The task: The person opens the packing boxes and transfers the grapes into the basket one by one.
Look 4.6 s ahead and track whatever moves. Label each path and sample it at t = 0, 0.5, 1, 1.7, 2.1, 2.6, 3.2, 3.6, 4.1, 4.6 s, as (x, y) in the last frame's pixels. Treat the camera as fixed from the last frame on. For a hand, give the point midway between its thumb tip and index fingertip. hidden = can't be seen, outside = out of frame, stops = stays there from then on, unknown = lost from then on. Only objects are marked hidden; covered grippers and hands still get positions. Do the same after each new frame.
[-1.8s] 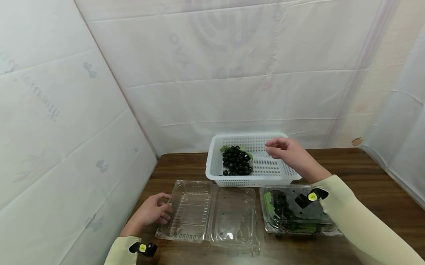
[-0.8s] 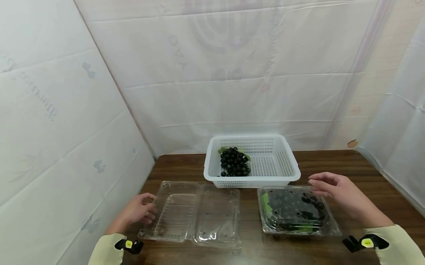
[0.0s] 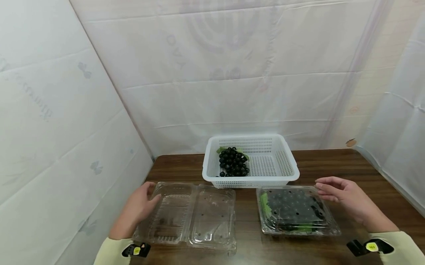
left hand: (153, 192) (187, 194) (224, 209) (249, 213) (255, 215) stops
right hand: (313, 185) (316, 189) (306, 208) (297, 224) (294, 227) (294, 228) (293, 228) (295, 226) (289, 226) (287, 224)

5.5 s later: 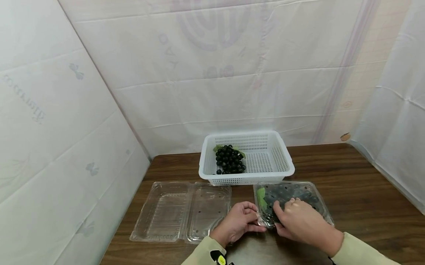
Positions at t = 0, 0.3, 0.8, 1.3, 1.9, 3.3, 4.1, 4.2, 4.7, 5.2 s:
large bunch of black grapes with green leaves: (289, 205) (289, 205) (289, 205) (289, 205) (289, 205) (286, 210) (283, 218) (282, 219) (278, 227) (273, 227)
left hand: (254, 216) (254, 216) (255, 215) (255, 217) (255, 217) (255, 215) (243, 210) (242, 208) (240, 202) (241, 195)
right hand: (271, 215) (271, 216) (271, 217) (270, 216) (278, 213) (306, 206) (312, 191) (312, 191) (318, 194) (337, 201)

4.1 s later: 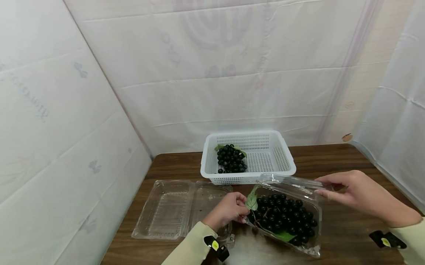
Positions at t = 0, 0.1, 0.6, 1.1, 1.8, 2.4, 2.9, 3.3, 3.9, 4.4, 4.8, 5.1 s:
clear plastic clamshell box: (288, 208) (287, 208) (292, 208) (297, 212) (300, 213) (300, 215) (299, 216) stops
large bunch of black grapes with green leaves: (284, 217) (283, 218) (279, 225) (274, 226) (273, 226) (272, 224) (270, 218) stops
left hand: (244, 209) (243, 207) (241, 201) (242, 194) (238, 213) (246, 228) (242, 218) stops
right hand: (313, 190) (313, 190) (319, 193) (338, 200) (345, 202) (352, 209) (350, 219) (350, 223) (343, 235) (342, 232) (331, 214) (302, 205)

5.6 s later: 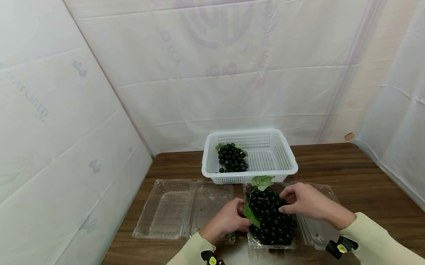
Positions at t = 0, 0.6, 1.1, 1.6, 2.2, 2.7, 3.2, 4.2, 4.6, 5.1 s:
large bunch of black grapes with green leaves: (272, 216) (272, 216) (272, 216) (272, 216) (272, 216) (271, 215) (272, 215) (273, 213) (274, 212) (276, 208)
right hand: (275, 206) (272, 203) (267, 201) (266, 204) (259, 199) (258, 198) (261, 196) (263, 191) (263, 187) (264, 186)

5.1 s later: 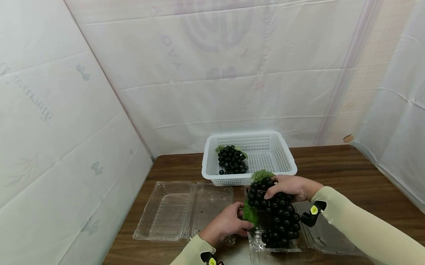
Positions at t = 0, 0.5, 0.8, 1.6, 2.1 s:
large bunch of black grapes with green leaves: (276, 210) (277, 206) (278, 201) (277, 176) (274, 159)
right hand: (263, 188) (264, 183) (265, 176) (266, 161) (265, 145)

